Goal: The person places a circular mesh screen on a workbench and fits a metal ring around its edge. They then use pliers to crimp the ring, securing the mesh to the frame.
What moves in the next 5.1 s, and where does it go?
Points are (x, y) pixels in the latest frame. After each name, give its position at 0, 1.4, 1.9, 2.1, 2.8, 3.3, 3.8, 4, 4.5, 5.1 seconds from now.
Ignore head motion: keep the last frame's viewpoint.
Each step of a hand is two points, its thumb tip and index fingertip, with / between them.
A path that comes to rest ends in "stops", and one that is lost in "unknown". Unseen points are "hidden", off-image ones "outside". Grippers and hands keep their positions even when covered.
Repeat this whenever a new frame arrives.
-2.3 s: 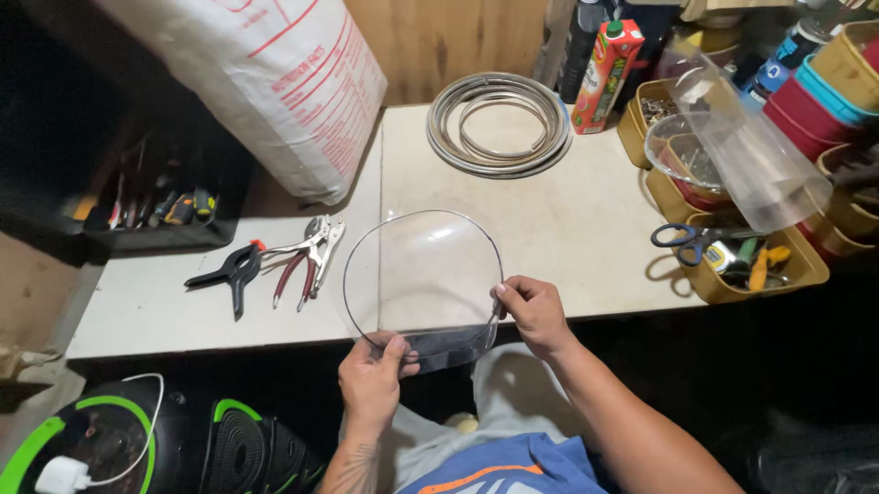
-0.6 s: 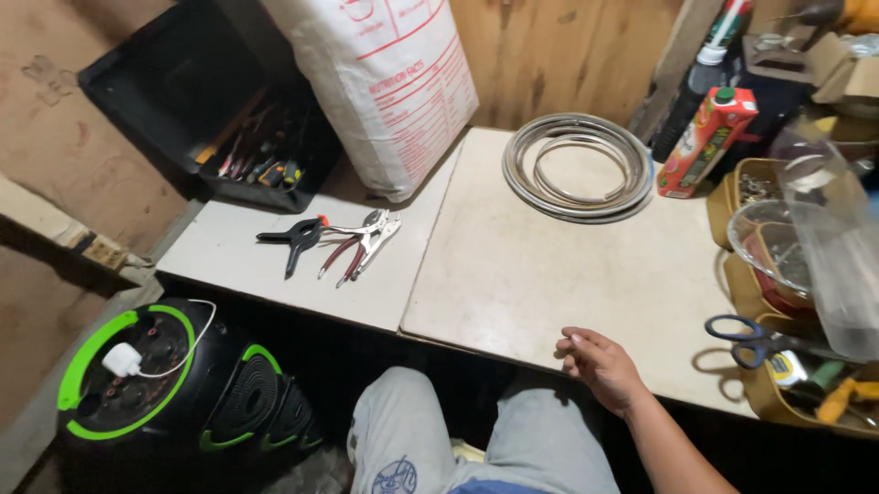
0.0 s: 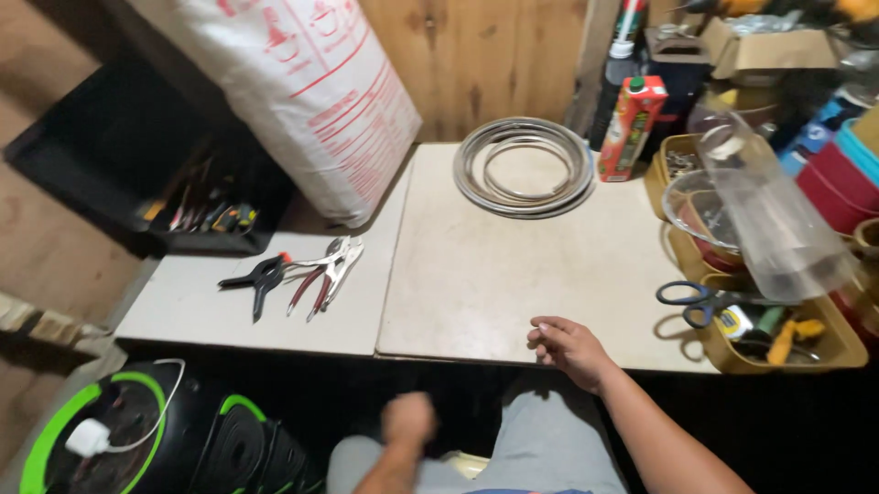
clear plastic disc with wire ring: hidden hidden (428, 364) (449, 337) (448, 409) (484, 291) (494, 292) stops
left hand: (418, 413)/(423, 412) (431, 433)/(449, 422) (359, 333)/(360, 321) (364, 342)/(370, 338) (428, 375)/(434, 371) (468, 355)/(468, 360) (465, 365)/(477, 345) (474, 358)/(476, 354) (476, 350)/(471, 348) (479, 342)/(467, 341)
right hand: (539, 328)/(531, 324) (536, 322)/(530, 320) (492, 332)/(484, 320) (500, 319)/(498, 310) (466, 348)/(468, 341) (483, 353)/(479, 335) (508, 359)/(503, 345) (504, 364)/(503, 348) (494, 351)/(498, 352) (492, 346)/(503, 352)

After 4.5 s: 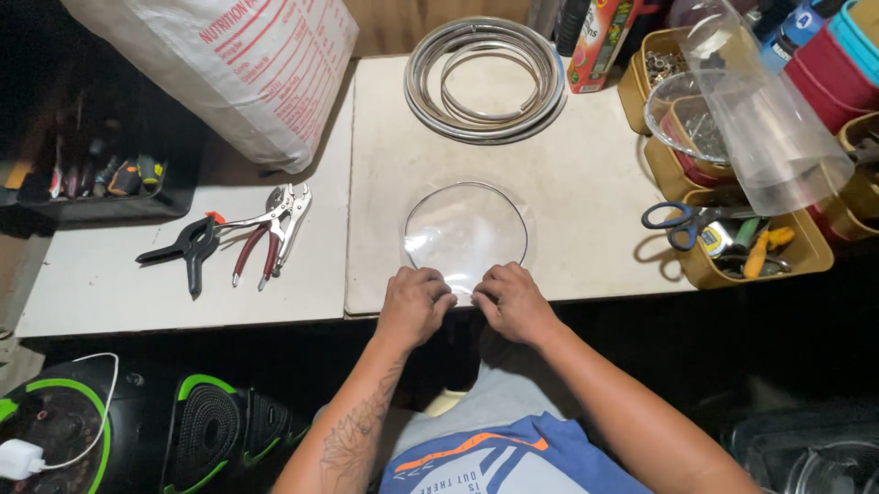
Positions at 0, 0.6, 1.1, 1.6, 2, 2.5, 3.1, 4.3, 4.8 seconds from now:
left hand: (454, 297)/(448, 295) (456, 287)/(442, 287) (455, 287)/(439, 273) (458, 288)/(440, 272) (468, 288)/(440, 270) (455, 294)/(437, 275) (449, 314)/(448, 289) (429, 278)/(476, 320) (494, 325)/(459, 283)
right hand: (473, 296)/(477, 295) (469, 290)/(481, 294) (468, 289)/(480, 287) (472, 291)/(477, 288) (476, 294)/(478, 287) (479, 295)/(480, 285) (470, 327)/(465, 291) (472, 373)/(418, 287) (422, 340)/(421, 325)

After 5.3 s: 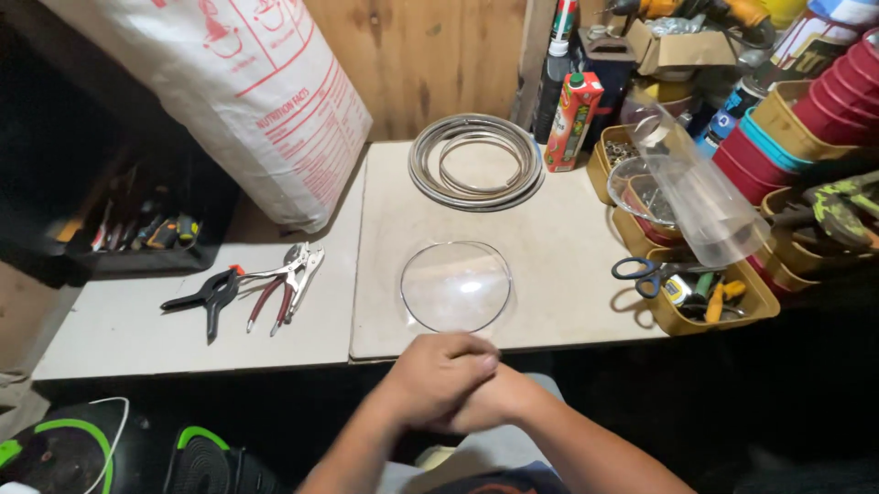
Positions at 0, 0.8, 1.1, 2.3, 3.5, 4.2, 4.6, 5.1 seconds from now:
left hand: (493, 363)/(494, 353) (434, 310)/(406, 268) (482, 364)/(454, 307) (423, 402)/(456, 376) (449, 415)/(478, 374) (465, 394)/(463, 350) (436, 392)/(426, 350) (420, 401)/(404, 362)
right hand: (418, 418)/(411, 403) (398, 381)/(441, 295) (411, 324)/(411, 304) (482, 378)/(493, 369) (490, 356)/(508, 357) (514, 349)/(517, 351) (527, 350)/(532, 355) (522, 352)/(523, 361)

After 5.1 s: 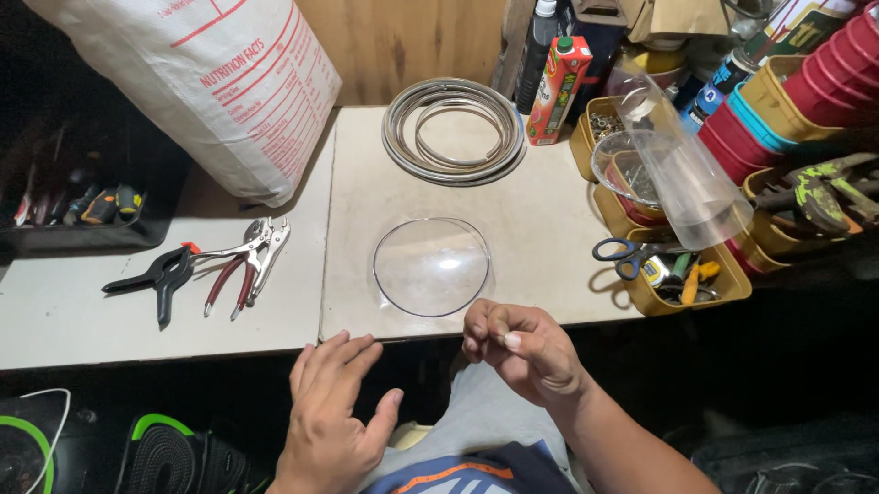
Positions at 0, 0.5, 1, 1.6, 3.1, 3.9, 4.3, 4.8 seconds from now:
left hand: (396, 391)/(380, 350) (450, 390)/(459, 359) (432, 378)/(424, 376) (383, 361)/(401, 367) (409, 399)/(407, 399) (401, 393)/(401, 395) (457, 422)/(417, 418) (399, 400)/(397, 404)
right hand: (505, 341)/(506, 350) (475, 349)/(494, 358) (465, 346)/(475, 337) (443, 370)/(451, 332) (437, 367)/(435, 334) (433, 367)/(434, 372) (434, 395)/(428, 374) (425, 378)/(439, 346)

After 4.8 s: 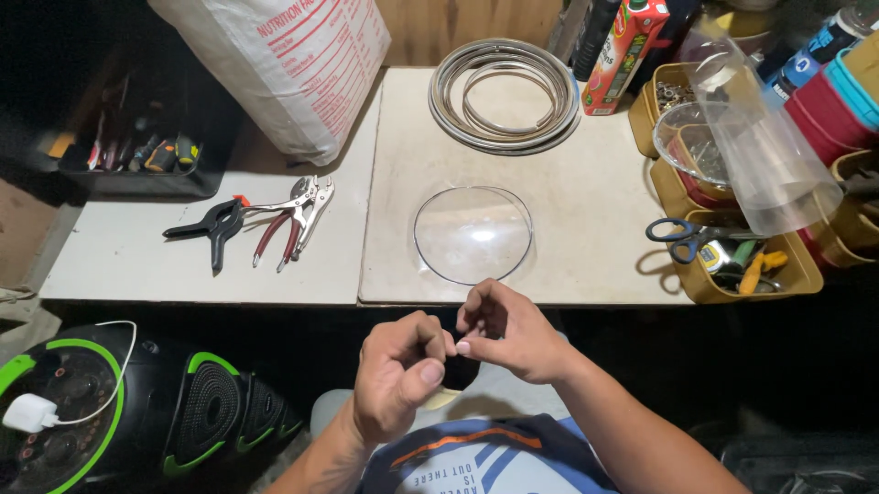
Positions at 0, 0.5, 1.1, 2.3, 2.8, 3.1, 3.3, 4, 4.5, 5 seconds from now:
left hand: (437, 364)/(432, 367) (460, 405)/(445, 398) (456, 355)/(445, 363) (491, 316)/(480, 256) unknown
right hand: (459, 346)/(474, 316) (468, 317)/(475, 316) (461, 348)/(460, 353) (527, 296)/(528, 241) unknown

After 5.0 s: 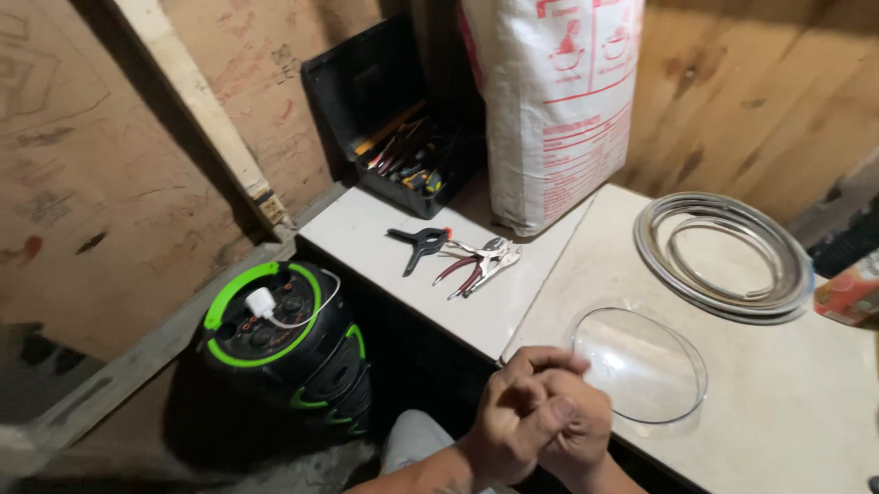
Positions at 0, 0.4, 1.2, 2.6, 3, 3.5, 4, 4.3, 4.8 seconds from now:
clear plastic disc with wire ring: (639, 365) (639, 365) (639, 365) (639, 365) (639, 365) (631, 362) (690, 295) (662, 284) (643, 337)
silver locking pliers: (490, 262) (490, 262) (490, 262) (490, 262) (497, 269) (508, 280) stops
left hand: (566, 408)/(569, 383) (581, 469)/(565, 381) (417, 395)/(431, 426) (492, 313)/(471, 295) (501, 312)/(483, 279) (531, 375)/(502, 326) (579, 351)/(568, 329) (605, 367)/(610, 365) (587, 409)/(587, 397)
right hand: (532, 398)/(523, 404) (567, 334)/(528, 292) (602, 464)/(593, 464) (704, 411)/(715, 407) (699, 406)/(708, 404) (675, 385)/(672, 395) (716, 365)/(710, 366) (706, 372)/(702, 369) (758, 350)/(761, 324)

